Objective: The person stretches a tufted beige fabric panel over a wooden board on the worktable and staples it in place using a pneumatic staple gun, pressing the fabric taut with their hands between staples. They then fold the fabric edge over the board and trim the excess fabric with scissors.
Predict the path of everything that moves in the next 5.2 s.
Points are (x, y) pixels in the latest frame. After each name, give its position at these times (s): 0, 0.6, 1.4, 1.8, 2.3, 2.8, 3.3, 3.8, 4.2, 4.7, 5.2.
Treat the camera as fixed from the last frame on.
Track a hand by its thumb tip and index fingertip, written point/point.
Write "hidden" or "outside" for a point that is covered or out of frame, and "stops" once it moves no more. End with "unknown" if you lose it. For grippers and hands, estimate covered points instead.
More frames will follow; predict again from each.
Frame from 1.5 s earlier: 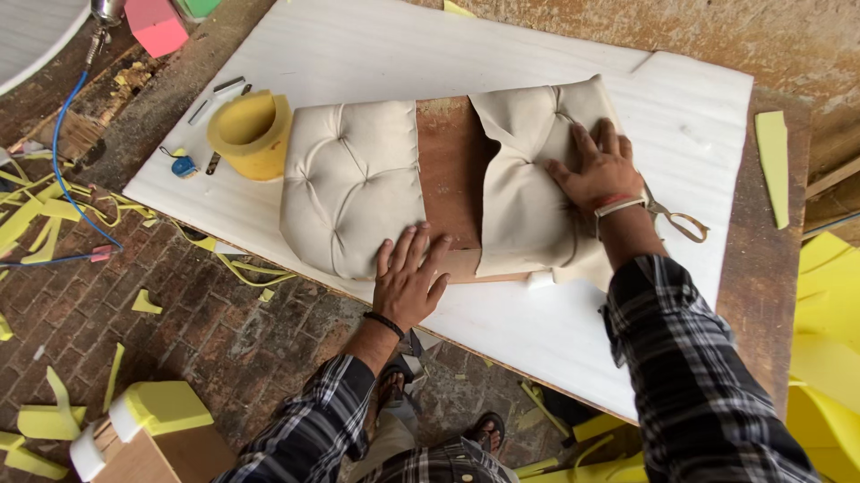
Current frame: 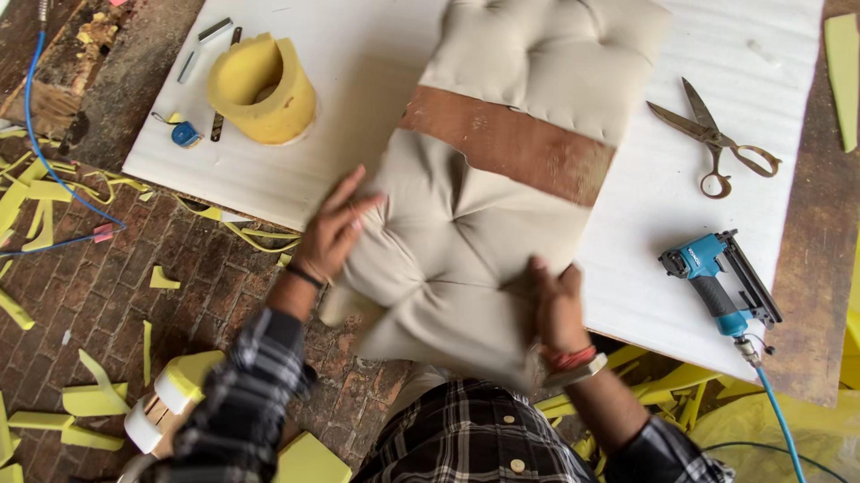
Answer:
wooden board with tufted beige upholstery: (500, 158) (510, 163) (502, 167) (502, 164) (498, 161) (500, 163) (501, 161) (501, 164) (508, 162) (509, 167) (509, 174)
left hand: (361, 217)/(379, 195) (456, 209)/(445, 206) (457, 196)/(440, 200) (437, 204)/(429, 200) (441, 211)/(434, 211) (430, 212)/(424, 210) (439, 206)/(421, 205) (444, 217)/(432, 183) (455, 221)/(450, 187) (461, 221)/(458, 189) (453, 233)/(459, 193)
right hand: (542, 259)/(545, 257) (506, 198)/(517, 181) (460, 182)/(458, 173) (459, 193)/(462, 188) (466, 194)/(459, 183) (444, 206)/(438, 173) (464, 202)/(475, 198) (472, 190)/(461, 182) (469, 180)/(480, 164) (476, 177)/(490, 179) (472, 182)/(479, 181)

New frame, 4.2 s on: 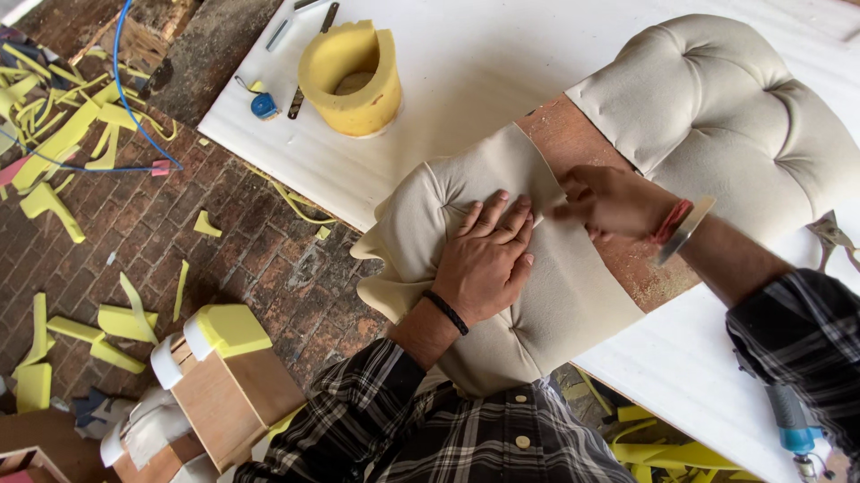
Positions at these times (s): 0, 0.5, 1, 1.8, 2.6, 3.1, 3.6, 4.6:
wooden board with tufted beige upholstery: (598, 204) (598, 209) (597, 218) (576, 198) (600, 199) (610, 212) (615, 221) (590, 182)
blue and black pneumatic staple gun: (793, 416) (793, 416) (793, 416) (791, 363) (595, 160) (605, 171) (607, 185) (637, 270)
left hand: (527, 257)/(527, 217) (532, 256)/(534, 219) (522, 268)/(536, 225) (501, 227)/(518, 195) (543, 232)/(555, 194) (564, 252)/(576, 212) (574, 256)/(584, 215) (565, 284)/(569, 260)
right hand: (548, 212)/(561, 195) (555, 210)/(569, 215) (551, 216)/(558, 215) (717, 353)/(822, 339) (591, 190)/(652, 167) (612, 202)/(671, 198) (625, 213)/(676, 216) (658, 280)/(691, 285)

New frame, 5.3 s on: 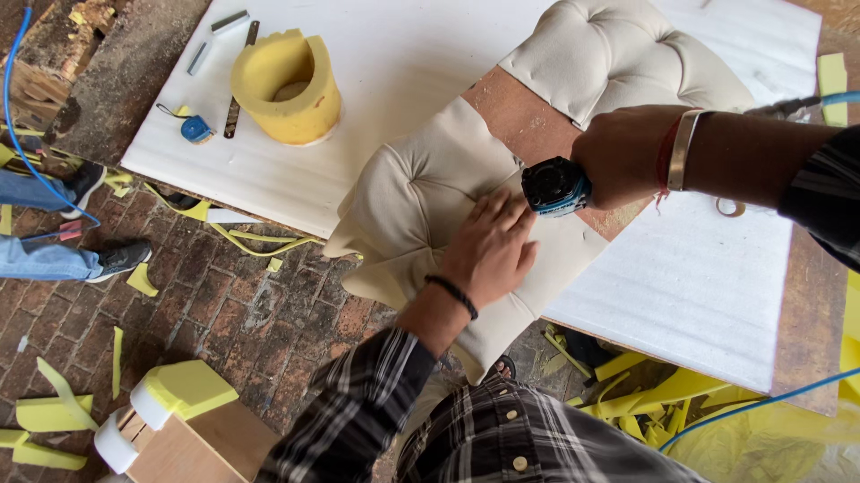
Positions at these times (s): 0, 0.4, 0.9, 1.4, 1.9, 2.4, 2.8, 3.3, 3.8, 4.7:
wooden board with tufted beige upholstery: (540, 168) (543, 172) (540, 169) (542, 177) (555, 171) (557, 175) (554, 180) (542, 170) (527, 146) (575, 180)
blue and black pneumatic staple gun: (562, 185) (534, 152) (518, 110) (476, 101) (450, 54) (431, 53) (550, 58) (705, 276) (690, 336) (690, 336)
left hand: (540, 242)/(533, 211) (540, 238)/(536, 221) (481, 202)/(480, 171) (493, 187)/(493, 172) (466, 168)/(464, 142) (476, 160)/(471, 150) (472, 157)/(474, 146) (452, 159)/(454, 133) (409, 208)/(382, 166) (470, 323)/(457, 250)
right hand: (594, 193)/(628, 189) (575, 174)/(600, 175) (559, 144)/(588, 137) (533, 137)/(552, 125) (507, 105)/(535, 87) (495, 105)/(517, 86) (562, 116)/(608, 109) (672, 266)/(696, 264) (575, 263)/(601, 229) (592, 268)/(624, 233)

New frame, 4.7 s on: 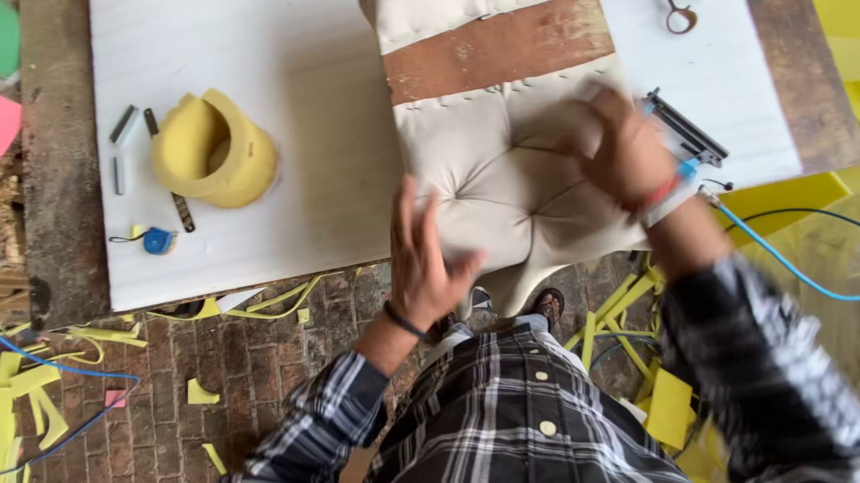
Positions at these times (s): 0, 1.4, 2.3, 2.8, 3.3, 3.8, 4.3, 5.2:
wooden board with tufted beige upholstery: (500, 67) (505, 70) (511, 80) (509, 83) (506, 78) (506, 85) (503, 89) (501, 82)
left hand: (480, 255)/(430, 197) (494, 201)/(491, 191) (500, 216)/(496, 208) (491, 216)/(497, 215) (485, 214)/(493, 215) (492, 208)/(488, 207) (501, 212)/(494, 212) (462, 204)/(467, 210)
right hand: (562, 142)/(573, 91) (513, 210)/(525, 199) (530, 208)/(531, 205) (523, 215)/(526, 211) (536, 174)/(537, 180) (529, 229)/(530, 219) (522, 235)/(523, 222) (522, 225)/(518, 218)

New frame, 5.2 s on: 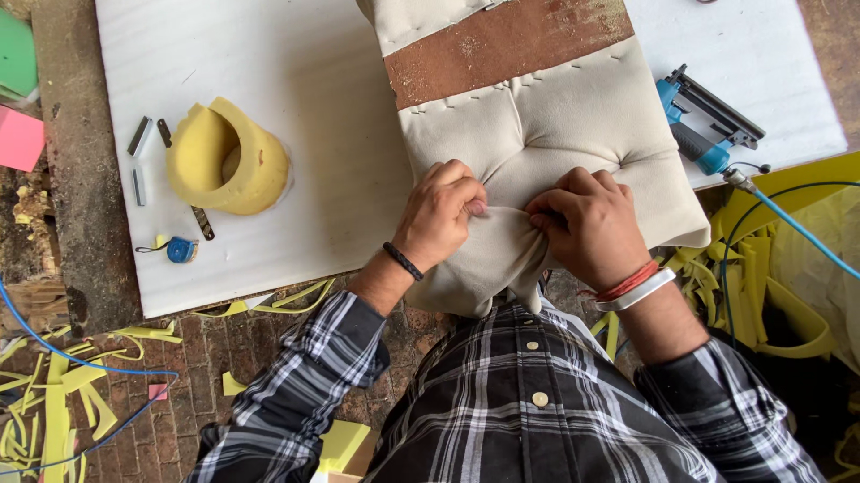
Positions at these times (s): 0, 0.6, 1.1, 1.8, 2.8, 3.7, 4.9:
wooden board with tufted beige upholstery: (511, 67) (508, 54) (498, 50) (501, 51) (504, 61) (508, 9) outside
left hand: (474, 199)/(479, 205) (484, 178)/(464, 177) (470, 188)/(459, 185) (500, 208)/(492, 203) (573, 211)/(557, 209) (499, 154)/(500, 119) (544, 117)/(553, 119)
right hand: (538, 220)/(534, 212) (502, 168)/(495, 157) (473, 169)/(472, 153) (611, 189)/(601, 175) (599, 185)/(601, 176) (594, 168)/(631, 109) (567, 191)/(570, 170)

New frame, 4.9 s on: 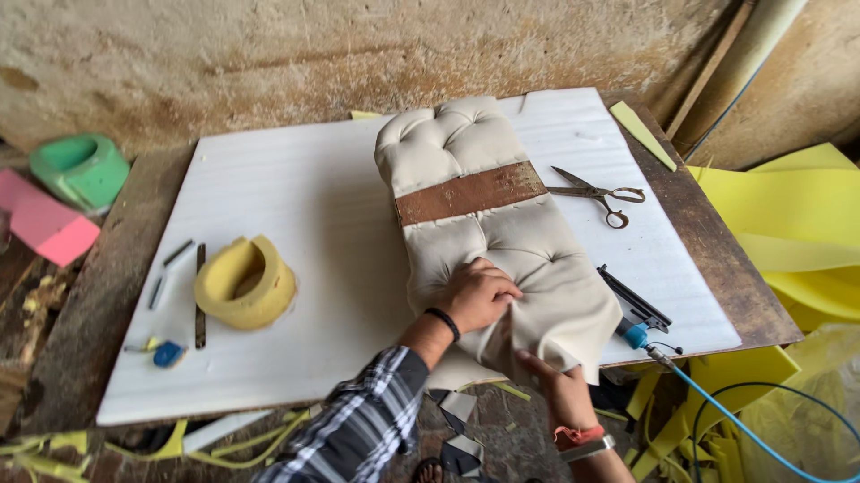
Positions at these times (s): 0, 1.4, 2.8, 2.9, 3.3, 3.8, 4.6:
wooden board with tufted beige upholstery: (476, 204) (474, 211) (485, 246) (483, 247) (482, 247) (480, 245) (476, 237)
left hand: (507, 295)/(514, 297) (500, 310)/(503, 311) (505, 349)/(496, 343) (506, 351)/(496, 343) (496, 361)/(495, 348) (493, 345)/(515, 300) (485, 323)/(492, 292)
right hand: (525, 356)/(529, 340) (530, 347)/(506, 337) (503, 377)/(494, 373) (508, 381)/(499, 371) (502, 369)/(498, 361) (495, 360)/(491, 359) (482, 317)/(474, 323)

